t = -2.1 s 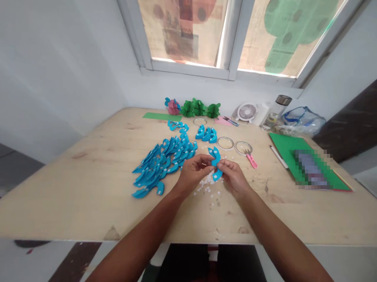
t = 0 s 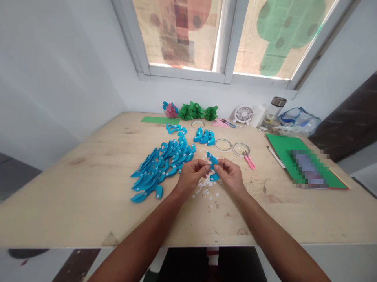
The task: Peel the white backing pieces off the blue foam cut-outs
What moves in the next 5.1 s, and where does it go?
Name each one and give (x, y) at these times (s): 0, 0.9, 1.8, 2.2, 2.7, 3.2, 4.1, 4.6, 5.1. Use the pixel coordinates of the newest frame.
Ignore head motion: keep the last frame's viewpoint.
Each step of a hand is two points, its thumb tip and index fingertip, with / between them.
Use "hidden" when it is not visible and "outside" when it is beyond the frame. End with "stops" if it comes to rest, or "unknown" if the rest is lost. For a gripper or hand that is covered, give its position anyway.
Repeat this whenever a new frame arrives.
left hand: (212, 166)/(210, 171) (212, 167)/(211, 171) (207, 164)/(210, 156) (210, 168)/(212, 160) (207, 164)/(213, 163) (207, 164)/(211, 166) (206, 162)/(210, 162) (214, 170)/(213, 173) (214, 170)/(213, 172)
right hand: (215, 167)/(213, 166) (216, 167)/(215, 169) (214, 169)/(214, 172) (213, 169)/(212, 173) (211, 169)/(212, 173) (211, 170)/(211, 173) (211, 170)/(213, 175) (214, 167)/(216, 172) (215, 167)/(215, 171)

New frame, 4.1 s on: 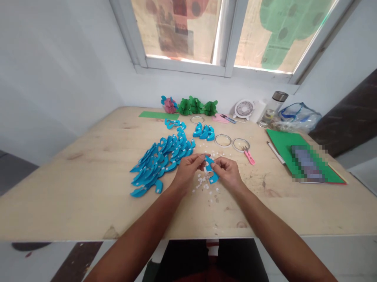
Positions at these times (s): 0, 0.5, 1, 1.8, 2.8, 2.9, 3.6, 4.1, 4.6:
blue foam cut-out piece: (210, 168) (214, 165) (215, 165) (209, 158) stops
left hand: (206, 156)/(210, 157) (214, 165)/(213, 168) (214, 165)/(213, 167) (207, 159)/(205, 159) stops

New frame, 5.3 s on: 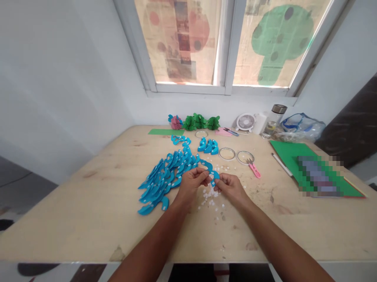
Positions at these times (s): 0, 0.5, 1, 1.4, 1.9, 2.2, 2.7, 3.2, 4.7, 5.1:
blue foam cut-out piece: (212, 172) (218, 179) (218, 181) (219, 180) (218, 180) (218, 179) (219, 179) (219, 179) (221, 181) (221, 181)
left hand: (210, 172)/(209, 175) (219, 180)/(216, 185) (218, 180)/(215, 186) (220, 180)/(218, 182) (219, 179)/(217, 180) (218, 179)/(216, 175) (217, 179)/(216, 174) (216, 179)/(217, 174) (216, 182)/(220, 171) (218, 183)/(221, 172)
right hand: (214, 181)/(215, 188) (218, 176)/(216, 178) (218, 176)/(216, 180) (220, 175)/(218, 178) (220, 176)/(218, 178) (220, 175)/(218, 175) (220, 175)/(217, 174) (222, 175)/(217, 173) (222, 175)/(221, 175) (222, 175)/(222, 176)

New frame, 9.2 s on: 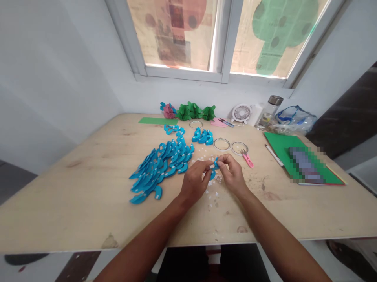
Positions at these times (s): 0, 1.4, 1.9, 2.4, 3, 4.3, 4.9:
right hand: (219, 163)/(218, 165) (219, 164)/(217, 164) (221, 159)/(221, 162) (221, 160)/(221, 161) (215, 164)/(212, 161) (216, 164)/(215, 165) (214, 165)/(214, 165)

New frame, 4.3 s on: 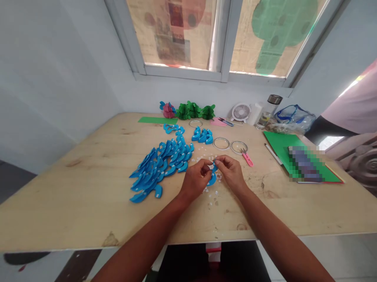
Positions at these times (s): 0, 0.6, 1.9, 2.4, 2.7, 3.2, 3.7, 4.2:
left hand: (210, 172)/(213, 167) (212, 172)/(213, 169) (212, 169)/(211, 167) (211, 169)/(209, 167) (210, 169)/(209, 167) (209, 170)/(209, 169) (207, 176)/(205, 176) (205, 177)/(203, 178)
right hand: (216, 162)/(215, 164) (213, 164)/(214, 164) (212, 166)/(213, 169) (215, 163)/(213, 167) (215, 163)/(213, 168) (215, 167)/(214, 164) (215, 173)/(210, 172) (211, 183)/(207, 174)

